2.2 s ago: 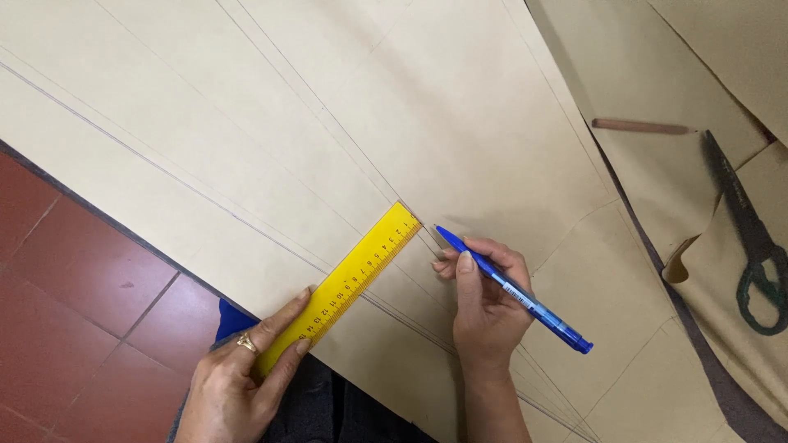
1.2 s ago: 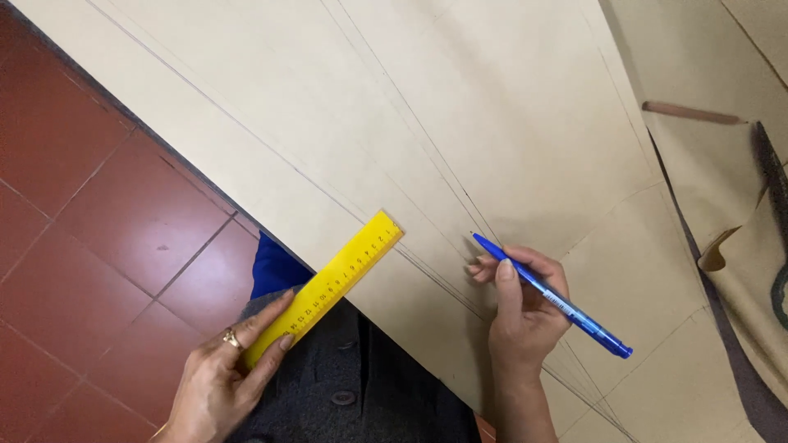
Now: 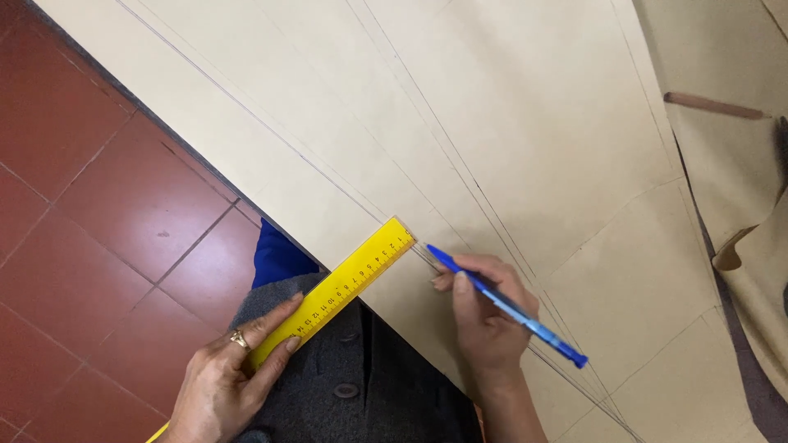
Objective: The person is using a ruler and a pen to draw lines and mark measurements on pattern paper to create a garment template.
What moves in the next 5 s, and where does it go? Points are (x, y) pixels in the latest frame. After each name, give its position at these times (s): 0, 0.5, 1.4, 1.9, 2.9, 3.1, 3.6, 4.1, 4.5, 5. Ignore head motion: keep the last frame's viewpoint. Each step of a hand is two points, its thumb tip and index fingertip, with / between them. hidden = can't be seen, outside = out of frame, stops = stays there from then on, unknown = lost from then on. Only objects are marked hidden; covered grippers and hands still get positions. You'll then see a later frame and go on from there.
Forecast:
yellow ruler: (327, 297) (328, 298) (329, 298) (329, 298) (329, 298) (328, 297) (95, 330) (258, 300) (423, 320) (481, 349)
blue ballpoint pen: (506, 306) (488, 306) (491, 307) (491, 306) (488, 304) (488, 304) (522, 357) outside outside outside
left hand: (292, 347)/(296, 300) (294, 348)/(296, 299) (294, 347)/(296, 300) (292, 348)/(296, 300) (292, 347)/(297, 300) (288, 347)/(291, 299) (26, 248)/(6, 243) (101, 191)/(102, 185) (255, 191)/(224, 155) (316, 217)/(308, 204)
right hand: (457, 274)/(454, 261) (433, 278)/(432, 263) (436, 276)/(434, 262) (437, 276)/(435, 262) (431, 275)/(431, 259) (435, 274)/(432, 261) (478, 314)/(460, 296) (498, 426)/(507, 424) outside outside

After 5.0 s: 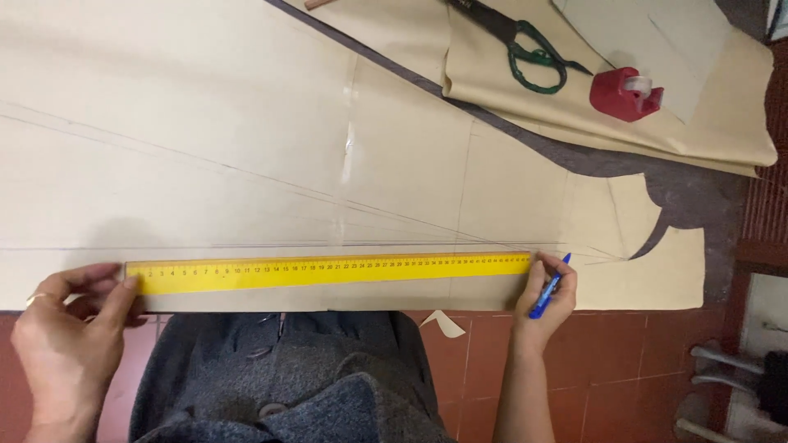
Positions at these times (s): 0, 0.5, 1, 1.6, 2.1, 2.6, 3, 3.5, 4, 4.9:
yellow ruler: (335, 269) (362, 260) (379, 260) (396, 259) (416, 257) (415, 257) (418, 256) (415, 258) (385, 259) (384, 258)
blue ballpoint pen: (550, 287) (560, 281) (568, 278) (570, 280) (574, 275) stops
left hand: (130, 276)/(118, 272) (162, 268)/(152, 269) (189, 266)/(180, 270) (198, 273)/(194, 271) (213, 264)/(208, 273) (214, 262)/(210, 272) (216, 261)/(212, 271) (214, 262)/(210, 269) (206, 263)/(198, 265) (204, 262)/(194, 267)
right hand: (542, 263)/(545, 258) (554, 260)/(556, 256) (559, 256)/(567, 256) (573, 260)/(570, 258) (565, 257)/(574, 256) stops

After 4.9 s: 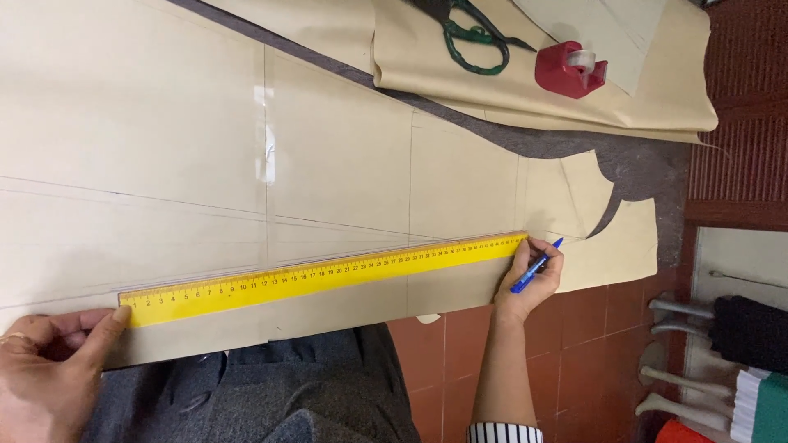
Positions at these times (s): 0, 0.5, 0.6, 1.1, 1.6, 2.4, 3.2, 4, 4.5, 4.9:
yellow ruler: (335, 274) (333, 276) (333, 276) (334, 275) (335, 276) (365, 273) (367, 274) (364, 274) stops
blue ballpoint pen: (537, 266) (536, 266) (536, 266) (536, 267) (534, 268) (527, 273) (535, 268) (538, 273) (201, 273) (170, 282)
left hand: (120, 307)/(110, 314) (116, 308)/(105, 316) (117, 309)/(104, 315) (117, 309)/(106, 317) (114, 311)/(105, 317) (116, 318)/(112, 328) (122, 322)/(113, 320) (222, 345)/(256, 293) (253, 342)/(198, 302) (252, 325)/(196, 296)
right hand: (527, 242)/(534, 243) (525, 242)/(533, 244) (526, 242)/(532, 244) (525, 242)/(532, 245) (525, 243)/(531, 245) (520, 247)/(525, 248) (525, 247)/(532, 249) (527, 246)/(536, 246) (155, 285)/(145, 281) (125, 301)/(119, 292)

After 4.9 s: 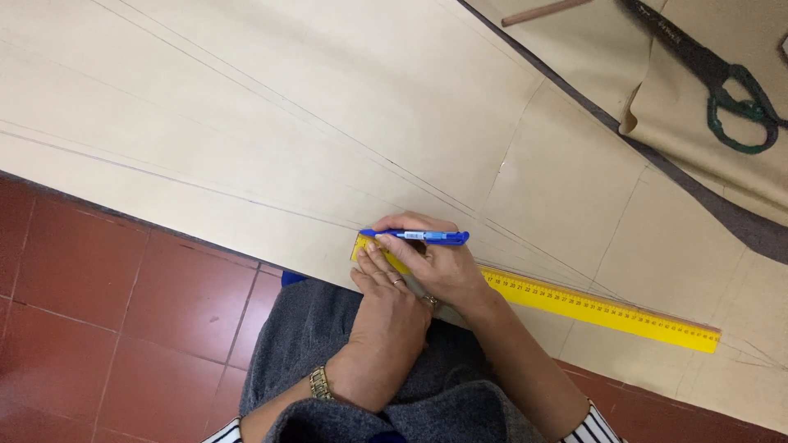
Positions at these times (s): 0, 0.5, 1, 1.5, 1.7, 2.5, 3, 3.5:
yellow ruler: (536, 295) (538, 295) (527, 291) (517, 288) (517, 287) (512, 285) (532, 291) (494, 296)
blue ballpoint pen: (414, 236) (414, 238) (585, 289) (575, 283) (531, 271) outside (750, 372) (698, 376)
left hand: (424, 297)/(393, 254) (424, 316)/(395, 253) (429, 343)/(459, 274) (423, 348)/(459, 271) (420, 348)/(460, 274) (416, 341)/(452, 273) (416, 310)/(411, 260) (300, 253)/(298, 254)
right hand: (383, 238)/(377, 229) (388, 238)/(382, 235) (546, 278)/(534, 276) (534, 275)/(527, 273) (502, 265)/(495, 263) (746, 321)/(734, 325) (761, 347)/(747, 339) (698, 347)/(695, 352)

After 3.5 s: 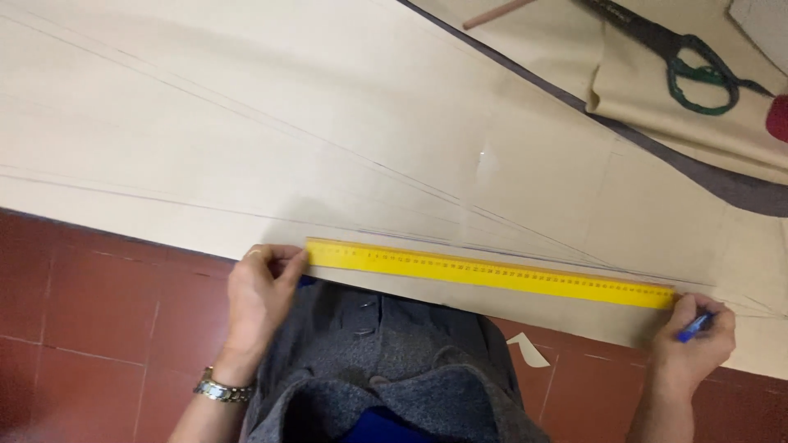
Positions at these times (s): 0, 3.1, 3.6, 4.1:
yellow ruler: (490, 274) (108, 220) (129, 214) (144, 216)
blue ballpoint pen: (697, 326) (338, 293) stops
left hand: (302, 255)/(300, 257) outside unknown
right hand: (693, 299)/(692, 304) (324, 275)/(328, 270) (327, 269)/(329, 264) (326, 266)/(329, 262)

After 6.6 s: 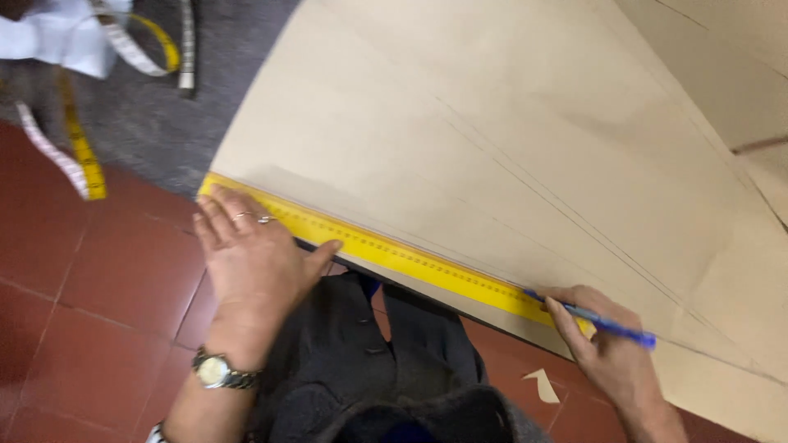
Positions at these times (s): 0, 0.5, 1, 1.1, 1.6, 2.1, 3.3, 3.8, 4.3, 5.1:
yellow ruler: (396, 257) (394, 258) (404, 258) (399, 257) (397, 254) (386, 257) (338, 232) (407, 275) (490, 368) (723, 431)
blue ballpoint pen: (589, 316) (562, 360) (482, 262) (442, 238) (466, 246) (657, 330) (409, 226) (526, 329) (569, 405) outside
left hand: (339, 245)/(237, 194) (386, 298)/(343, 253) (423, 358)/(451, 277) (416, 358)/(424, 287) (427, 355)/(450, 273) (414, 356)/(460, 280) (411, 339)/(407, 263) (362, 274)/(367, 242) (490, 354)/(458, 344) outside/(757, 427)
right hand: (549, 308)/(546, 303) (541, 341)/(534, 321) (450, 256)/(437, 250) (408, 234)/(402, 231) (436, 245)/(431, 247) (622, 314)/(611, 317) (388, 234)/(372, 225) (495, 322)/(509, 293) (547, 407)/(558, 377) outside/(755, 442)

